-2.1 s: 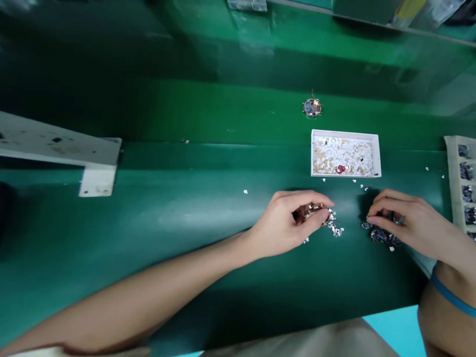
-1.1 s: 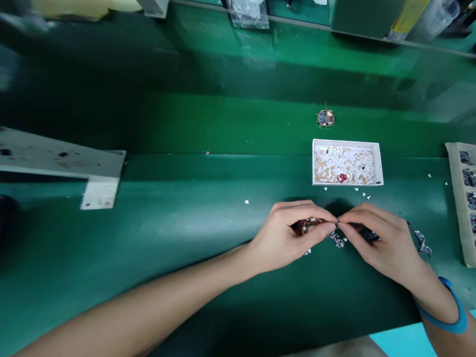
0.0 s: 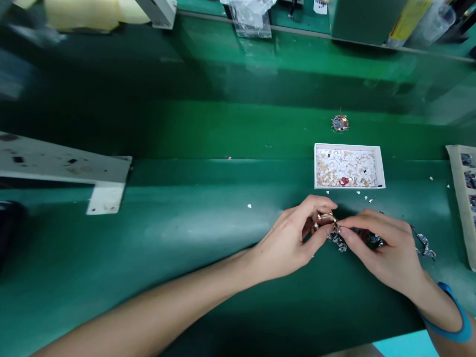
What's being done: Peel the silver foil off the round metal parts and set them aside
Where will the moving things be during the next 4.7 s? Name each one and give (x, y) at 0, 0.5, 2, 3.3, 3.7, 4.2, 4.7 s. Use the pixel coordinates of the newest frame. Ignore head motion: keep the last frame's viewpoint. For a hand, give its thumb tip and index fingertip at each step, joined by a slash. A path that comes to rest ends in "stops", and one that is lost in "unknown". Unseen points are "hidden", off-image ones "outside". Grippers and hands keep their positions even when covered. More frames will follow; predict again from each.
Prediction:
round metal part: (324, 222) (333, 235) (337, 231) (332, 220) (331, 219) (333, 225) (333, 221)
dark foil strip: (337, 227) hidden hidden (336, 202) (336, 200) (338, 216) (334, 213)
left hand: (331, 228)/(336, 215) (331, 229)/(348, 213) (328, 228)/(348, 212) (334, 227)/(345, 216) (335, 222)/(344, 214) (331, 222)/(337, 216) (331, 222)/(339, 209)
right hand: (346, 225)/(342, 226) (343, 230)/(343, 236) (336, 224)/(342, 232) (340, 217)/(336, 216) (338, 219)/(335, 218) (342, 219)/(347, 223) (337, 220)/(342, 229)

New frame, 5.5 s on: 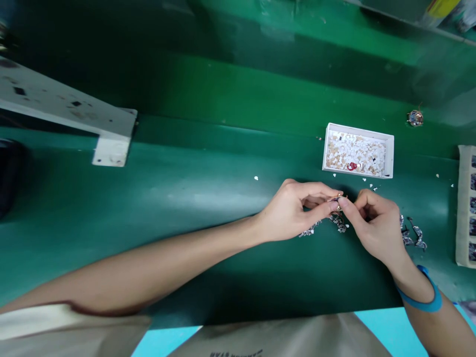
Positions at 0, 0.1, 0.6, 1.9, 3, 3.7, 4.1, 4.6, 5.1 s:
round metal part: (337, 203) (338, 204) (336, 205) (245, 86) (285, 94) stops
dark foil strip: hidden hidden hidden hidden hidden (345, 211) (343, 213) (340, 213) (333, 206)
left hand: (338, 208)/(344, 198) (339, 207)/(344, 199) (338, 202)/(342, 197) (257, 93)/(227, 54) (345, 219)/(352, 221) (346, 217)/(345, 215) (339, 217)/(342, 221) (333, 214)/(331, 222) (257, 99)/(232, 76)
right hand: (340, 200)/(356, 221) (340, 200)/(353, 214) (345, 199)/(341, 200) (381, 200)/(381, 198) (345, 226)/(346, 214) (348, 212)/(345, 217) (348, 214)/(346, 223) (345, 215)/(344, 225) (343, 213)/(338, 212)

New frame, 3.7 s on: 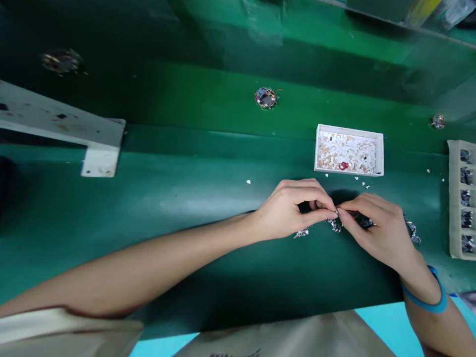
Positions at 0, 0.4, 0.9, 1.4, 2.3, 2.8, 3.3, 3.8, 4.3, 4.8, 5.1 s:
round metal part: (62, 62) (62, 62) (62, 62) (62, 62) (219, 99) (330, 195) (330, 205) (332, 207) (330, 208) (335, 214) (333, 207)
dark foil strip: (337, 210) (335, 212) (332, 213) (326, 206) (334, 204) (338, 206) (338, 205) (339, 205) (339, 204) (342, 196) (337, 186)
left hand: (338, 216)/(337, 214) (331, 216)/(335, 221) (325, 213)/(323, 222) (246, 103)/(219, 82) (226, 95)/(207, 95) (332, 200)/(327, 185) (333, 211)/(343, 196) (334, 209)/(346, 203) (329, 203)/(335, 201) (333, 209)/(337, 205) (333, 208)/(332, 199)
right hand: (340, 211)/(338, 217) (341, 213)/(339, 222) (338, 214)/(338, 224) (336, 212)/(331, 211) (341, 209)/(339, 208) (344, 208)/(341, 208) (338, 207)/(340, 217) (339, 206)/(345, 215) (336, 209)/(347, 213) (344, 201)/(354, 203) (341, 202)/(335, 197)

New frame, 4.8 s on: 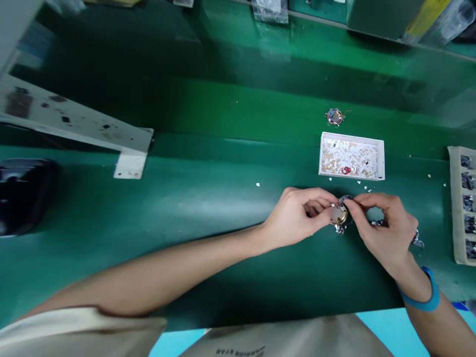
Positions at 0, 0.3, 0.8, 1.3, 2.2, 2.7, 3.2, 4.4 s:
round metal part: (338, 213) (336, 206) (336, 203) (335, 209) (336, 204) (336, 207) (335, 208) (321, 192)
dark foil strip: (345, 198) (340, 188) (341, 191) (339, 204) (338, 201) hidden hidden hidden
left hand: (337, 210)/(340, 207) (337, 209)/(335, 201) (336, 206)/(336, 200) (330, 205)/(331, 206) (333, 206)/(337, 201) (337, 215)/(336, 205) (336, 212)/(339, 207) (318, 189)/(331, 180)
right hand: (346, 203)/(356, 204) (344, 204)/(338, 199) (341, 209)/(339, 207) (344, 209)/(345, 215) (340, 208)/(343, 218) (340, 206)/(344, 208) (339, 209)/(339, 214) (346, 207)/(339, 206)

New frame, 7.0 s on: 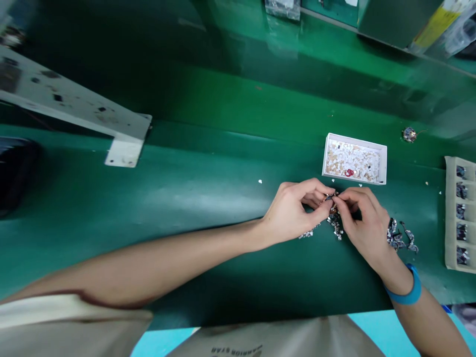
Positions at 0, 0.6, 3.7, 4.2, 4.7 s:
round metal part: (331, 201) (342, 212) (364, 104) stops
left hand: (332, 204)/(334, 196) (333, 216)/(339, 211) unknown
right hand: (338, 200)/(339, 200) (337, 209)/(343, 209) (316, 213)/(317, 208) (319, 215)/(318, 209) (320, 214)/(320, 213)

